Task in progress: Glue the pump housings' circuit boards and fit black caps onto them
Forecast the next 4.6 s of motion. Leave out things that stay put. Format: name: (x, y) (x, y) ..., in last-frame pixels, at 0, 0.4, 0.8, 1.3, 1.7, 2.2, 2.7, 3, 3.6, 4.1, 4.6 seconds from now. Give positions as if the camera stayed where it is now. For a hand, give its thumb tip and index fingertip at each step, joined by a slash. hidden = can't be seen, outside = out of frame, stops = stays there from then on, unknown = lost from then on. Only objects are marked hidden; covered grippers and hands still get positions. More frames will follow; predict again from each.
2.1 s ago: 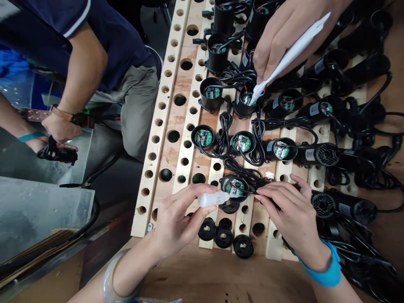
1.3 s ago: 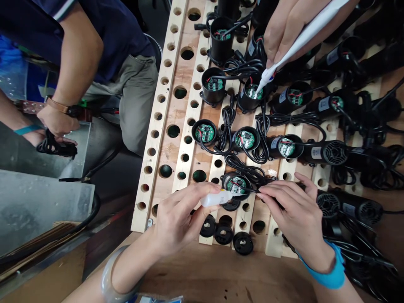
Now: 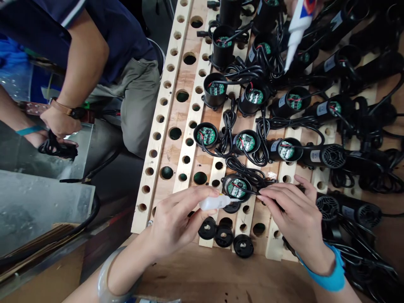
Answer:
small translucent glue bottle: (213, 203) (205, 195) (125, 204) (127, 206) (149, 200) (157, 204) stops
round black pump cap: (208, 228) (208, 228) (208, 228) (208, 228) (205, 230) (208, 230) (209, 284) (214, 197) (224, 202) (226, 205) (226, 205)
left hand: (208, 210)/(221, 195) (205, 203)/(207, 187) (114, 211)/(136, 189) (114, 216)/(144, 204) (155, 211)/(153, 199) (156, 209)/(155, 199) outside/(227, 276) (228, 222)/(225, 195) (239, 221)/(239, 194) (231, 221)/(236, 198) (231, 220)/(237, 196)
right hand: (265, 194)/(262, 197) (264, 194)/(262, 197) (264, 204)/(261, 200) (264, 209)/(265, 200) (206, 246)/(200, 232) (205, 249)/(197, 233) outside (263, 205)/(260, 189) (260, 200)/(262, 195) (239, 198)/(252, 199) (274, 212)/(279, 225)

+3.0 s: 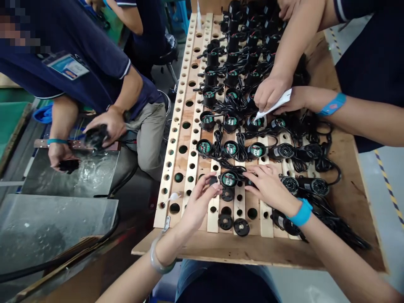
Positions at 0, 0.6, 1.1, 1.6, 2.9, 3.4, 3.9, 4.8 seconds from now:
round black pump cap: (212, 181) (220, 189) (222, 192) (223, 191) (231, 182) (230, 182) stops
left hand: (219, 184)/(217, 175) (229, 194)/(227, 177) (226, 198)/(226, 182) (225, 196)/(226, 180) (224, 183)/(238, 172) (227, 183)/(237, 173) (226, 186)/(232, 166) (224, 183)/(233, 172)
right hand: (245, 185)/(242, 176) (238, 178)/(242, 177) (226, 177)/(234, 177) (247, 182)/(253, 191) (247, 187)/(251, 196) (248, 184)/(253, 192) (244, 182)/(249, 188) (239, 184)/(241, 197)

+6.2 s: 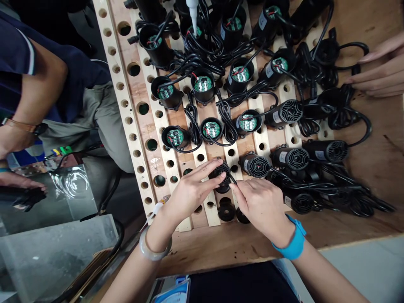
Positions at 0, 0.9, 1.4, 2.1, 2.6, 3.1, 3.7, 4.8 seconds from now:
left hand: (216, 184)/(227, 177) (215, 184)/(227, 175) (215, 184)/(228, 176) (220, 184)/(230, 175) (222, 184)/(229, 174) (224, 182)/(228, 173) (228, 166)/(227, 164) (222, 176)/(221, 158)
right hand: (233, 184)/(240, 194) (236, 183)/(236, 180) (238, 182)/(237, 179) (241, 179)/(240, 183) (231, 178)/(229, 181) (231, 175)/(229, 183) (231, 176)/(228, 174) (225, 177)/(228, 174)

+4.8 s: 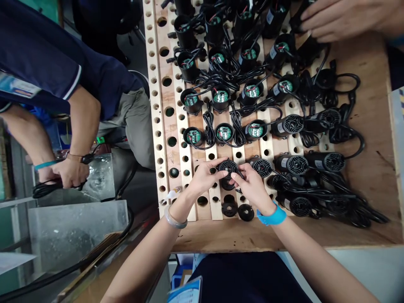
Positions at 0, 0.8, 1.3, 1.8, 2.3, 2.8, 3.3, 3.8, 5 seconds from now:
left hand: (229, 171)/(229, 157) (230, 175)/(229, 157) (229, 174)/(229, 157) (232, 175)/(228, 155) (234, 177)/(228, 155) (220, 187)/(225, 154) (206, 192)/(208, 200) (231, 190)/(234, 170) (225, 186)/(232, 172)
right hand: (232, 173)/(234, 171) (231, 173)/(234, 172) (230, 168)/(239, 169) (231, 167)/(238, 169) (230, 168)/(238, 170) (231, 168)/(238, 170) (231, 166)/(238, 170) (231, 166)/(236, 171) (272, 199)/(265, 189)

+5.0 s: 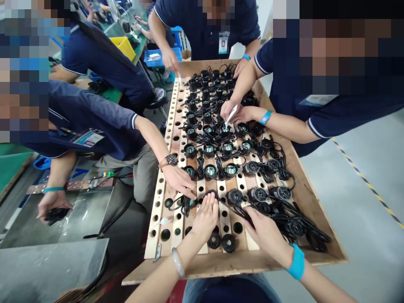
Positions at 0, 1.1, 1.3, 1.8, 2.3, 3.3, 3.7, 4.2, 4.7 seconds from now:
right hand: (243, 219)/(240, 213) (214, 192)/(214, 195) (213, 193)/(213, 194) (215, 194)/(213, 192) (214, 193)/(213, 193) (215, 190)/(216, 194) (237, 233)/(239, 226) (251, 181)/(249, 181) (241, 183)/(243, 185)

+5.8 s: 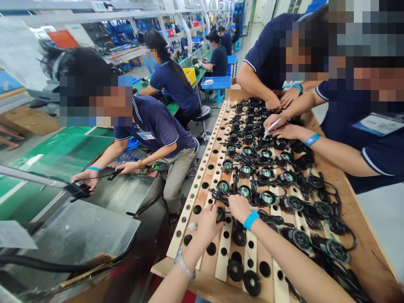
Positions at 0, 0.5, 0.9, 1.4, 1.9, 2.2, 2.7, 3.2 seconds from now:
black pump housing with cord: (218, 215) (230, 245) (281, 270) (284, 277) (290, 279) (296, 274) (290, 286) (282, 280)
left hand: (218, 220)/(219, 208) (232, 247)/(236, 228) (275, 280)/(282, 262) (275, 283)/(276, 263) (280, 287)/(278, 262) (288, 276)/(279, 255) (276, 291)/(279, 269) (278, 295)/(283, 269)
right hand: (231, 205)/(231, 206) (257, 221)/(250, 205) (342, 293)/(326, 266) outside/(341, 281) (357, 283)/(338, 282) (344, 264)/(329, 260) outside/(346, 300) outside

